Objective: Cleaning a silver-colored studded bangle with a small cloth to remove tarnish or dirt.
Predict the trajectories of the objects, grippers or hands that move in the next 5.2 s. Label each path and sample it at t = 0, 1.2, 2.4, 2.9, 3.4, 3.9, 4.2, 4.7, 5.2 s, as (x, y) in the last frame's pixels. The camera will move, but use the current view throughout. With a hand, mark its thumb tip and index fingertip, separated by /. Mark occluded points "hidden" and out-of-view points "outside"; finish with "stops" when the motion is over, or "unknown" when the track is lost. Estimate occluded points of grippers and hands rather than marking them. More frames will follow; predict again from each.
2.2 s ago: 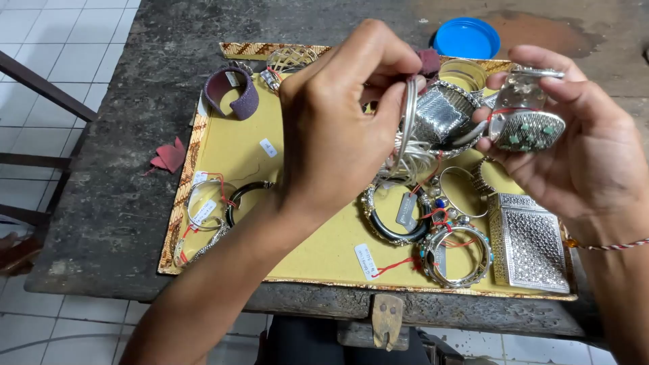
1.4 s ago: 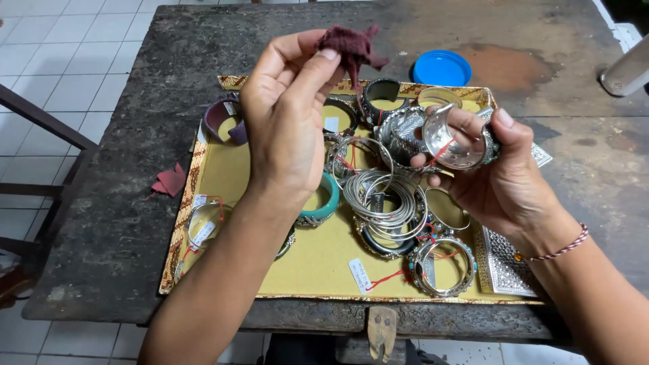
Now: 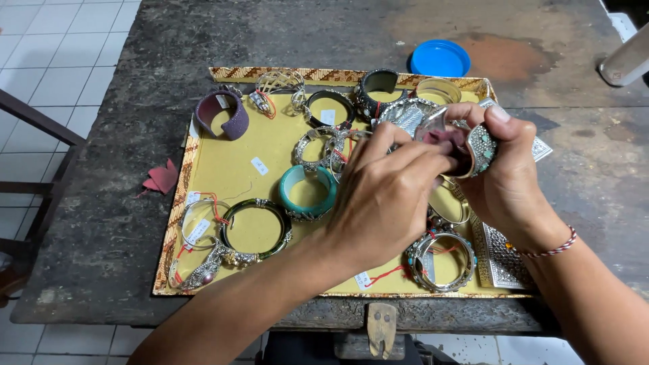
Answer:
silver cuff bangle with green studs: (464, 144) (461, 157) (476, 164) (479, 161) (483, 160) (465, 143) (469, 134) (473, 153) (452, 156)
small maroon polishing cloth: (446, 144) (447, 140) (467, 145) (467, 143) (478, 162) (448, 152) (427, 183) (422, 122) (466, 178)
left hand: (432, 168)/(454, 160) (428, 174)/(430, 187) (435, 175)/(435, 180) (447, 186)/(426, 186) (484, 233)/(484, 198) (427, 151)/(430, 170) (445, 192)/(438, 176) (411, 142)/(414, 124) (446, 197)/(457, 191)
right hand: (494, 115)/(452, 115) (489, 134)/(445, 124) (505, 142)/(450, 125) (502, 140)/(451, 128) (509, 137)/(448, 134) (495, 117)/(448, 121) (465, 144)/(437, 105) (503, 135)/(461, 116) (478, 114)/(420, 135)

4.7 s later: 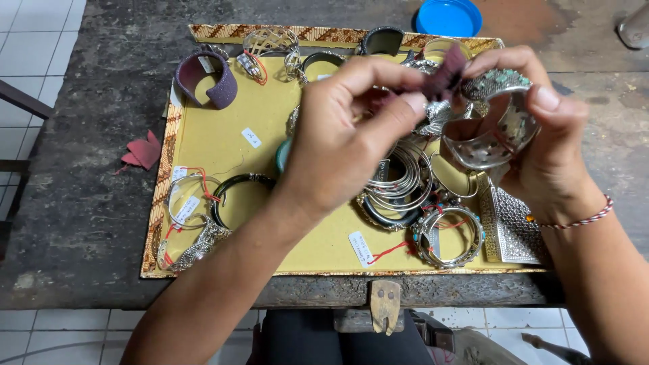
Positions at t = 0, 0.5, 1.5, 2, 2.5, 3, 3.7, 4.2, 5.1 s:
silver cuff bangle with green studs: (492, 117) (470, 120) (479, 103) (466, 124) (474, 112) (480, 107) (481, 104) (489, 104) (482, 127)
small maroon polishing cloth: (438, 79) (482, 146) (498, 117) (434, 156) (456, 110) (459, 110) (463, 112) (474, 138) (506, 163)
left hand: (424, 104)/(428, 82) (458, 167)/(471, 160) (499, 194)/(509, 161) (480, 169)/(450, 167) (451, 134)/(434, 144) (446, 144)/(447, 142) (442, 135)/(460, 126) (446, 153)/(481, 136) (487, 154)/(508, 167)
right hand: (533, 94)/(478, 74) (506, 67)/(432, 97) (523, 144)/(445, 85) (501, 165)/(427, 82) (519, 99)/(437, 86) (515, 72)/(439, 89) (518, 54)/(464, 89) (532, 50)/(455, 108) (490, 86)/(475, 148)

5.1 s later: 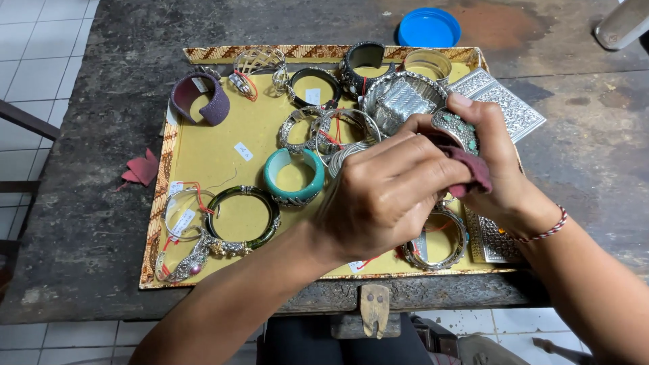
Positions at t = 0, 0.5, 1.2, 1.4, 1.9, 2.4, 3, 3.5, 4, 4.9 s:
silver cuff bangle with green studs: (452, 136) (451, 138) (473, 130) (480, 125) (459, 137) (458, 140) (463, 140) (476, 144) (480, 145) (458, 148)
small maroon polishing cloth: (469, 170) (464, 168) (435, 126) (441, 122) (431, 141) (446, 158) (445, 158) (451, 178) (465, 168) (445, 160)
left hand: (452, 162)/(470, 173) (455, 178)/(461, 185) (407, 140)/(409, 162) (401, 129)/(401, 156) (407, 150)/(398, 154) (422, 143)/(404, 165) (434, 159)/(416, 168) (440, 165)/(438, 167) (465, 175)/(436, 173) (414, 143)/(418, 137)
right hand: (455, 98)/(449, 156) (451, 102)/(405, 152) (501, 81)/(467, 121) (513, 80)/(480, 125) (479, 91)/(436, 128) (462, 92)/(445, 127) (464, 95)/(434, 137) (482, 94)/(430, 145) (487, 94)/(438, 152) (464, 98)/(451, 142)

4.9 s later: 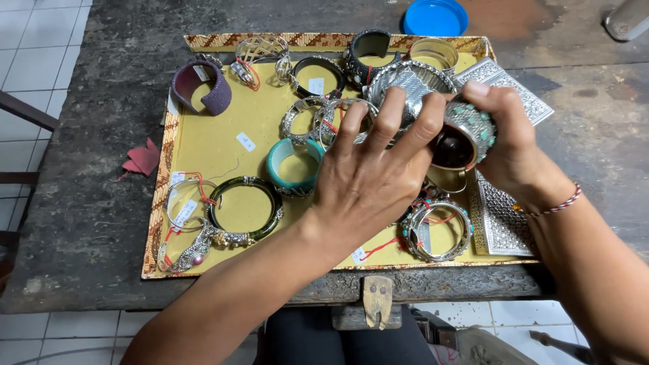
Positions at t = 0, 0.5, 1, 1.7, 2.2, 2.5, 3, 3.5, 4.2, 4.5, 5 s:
silver cuff bangle with green studs: (462, 138) (466, 132) (443, 130) (453, 118) (449, 140) (457, 138) (457, 143) (449, 141) (450, 148) (436, 151) (447, 148)
small maroon polishing cloth: (449, 150) (449, 156) (432, 149) (407, 121) (411, 93) (448, 106) (476, 110) (443, 93) (450, 99) (476, 168) (444, 98)
left hand: (418, 132)/(422, 126) (446, 149)/(414, 163) (461, 177)/(424, 152) (428, 131)/(439, 91) (401, 87)/(416, 48) (421, 133)/(422, 52) (442, 123)/(448, 109) (410, 117)/(413, 124) (424, 118)/(426, 126) (471, 182)/(454, 198) (420, 119)/(415, 137)
right hand: (470, 86)/(455, 132) (468, 84)/(442, 131) (470, 70)/(410, 95) (474, 80)/(441, 87) (460, 110)/(440, 102) (449, 100)/(419, 98) (449, 97)/(435, 115) (457, 97)/(447, 105) (446, 125)/(424, 119) (436, 116)/(412, 147) (463, 105)/(452, 129)

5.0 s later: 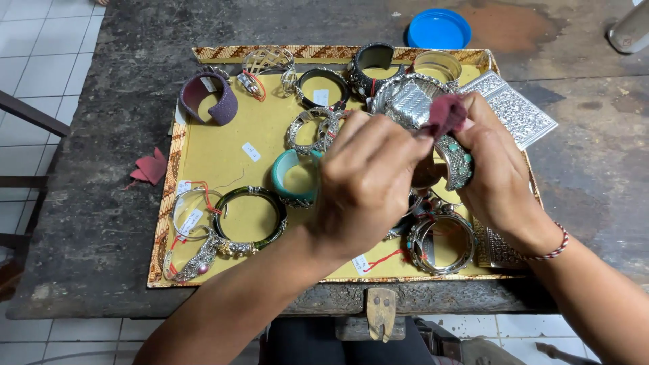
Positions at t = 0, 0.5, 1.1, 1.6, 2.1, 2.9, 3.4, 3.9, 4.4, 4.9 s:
silver cuff bangle with green studs: (448, 162) (418, 150) (439, 152) (454, 159) (437, 183) (425, 180) (416, 183) (439, 179) (415, 187) (412, 192)
small maroon polishing cloth: (444, 116) (439, 127) (466, 174) (415, 127) (437, 183) (438, 174) (437, 167) (421, 164) (450, 187) (446, 188)
left hand: (421, 136)/(416, 153) (394, 117)/(406, 116) (429, 160)/(443, 129) (402, 131)/(405, 118) (420, 156)/(421, 159) (429, 163)/(427, 149) (432, 171)/(400, 162) (416, 158)/(408, 156) (440, 184)/(392, 162) (438, 195)/(391, 164)
right hand: (464, 120)/(454, 144) (429, 137)/(386, 122) (462, 110)/(421, 141) (479, 87)/(434, 123) (453, 113)/(420, 138) (452, 126)/(440, 165) (451, 137)/(445, 172) (444, 124)/(454, 162) (418, 146)/(421, 175) (414, 158)/(419, 183)

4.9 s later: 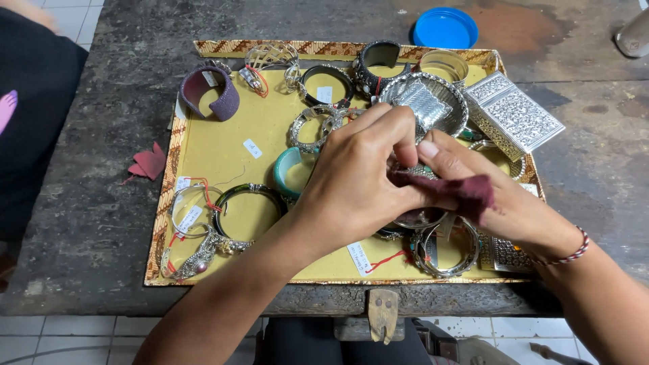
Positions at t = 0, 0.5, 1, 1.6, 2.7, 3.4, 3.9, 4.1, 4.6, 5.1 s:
silver cuff bangle with green studs: (420, 193) (479, 140) (451, 147) (464, 141) (461, 137) (483, 130) (483, 129) (465, 134) (451, 145) (449, 144)
small maroon polishing cloth: (458, 191) (452, 175) (475, 181) (467, 186) (470, 176) (456, 175) (456, 182) (455, 175) (441, 186) (440, 199)
left hand: (449, 197)/(402, 164) (443, 180)/(450, 161) (453, 182)/(441, 173) (460, 186)/(452, 177) (453, 175)/(436, 167) (445, 173)/(446, 165) (425, 172)/(461, 166) (461, 184)/(448, 169) (460, 189)/(435, 179) (466, 194)/(443, 177)
right hand: (424, 158)/(426, 184) (483, 84)/(505, 141) (468, 129)/(469, 136) (483, 96)/(490, 152) (482, 100)/(494, 136) (508, 79)/(490, 154) (509, 79)/(493, 137) (487, 87)/(480, 152) (471, 99)/(474, 132) (473, 104)/(475, 140)

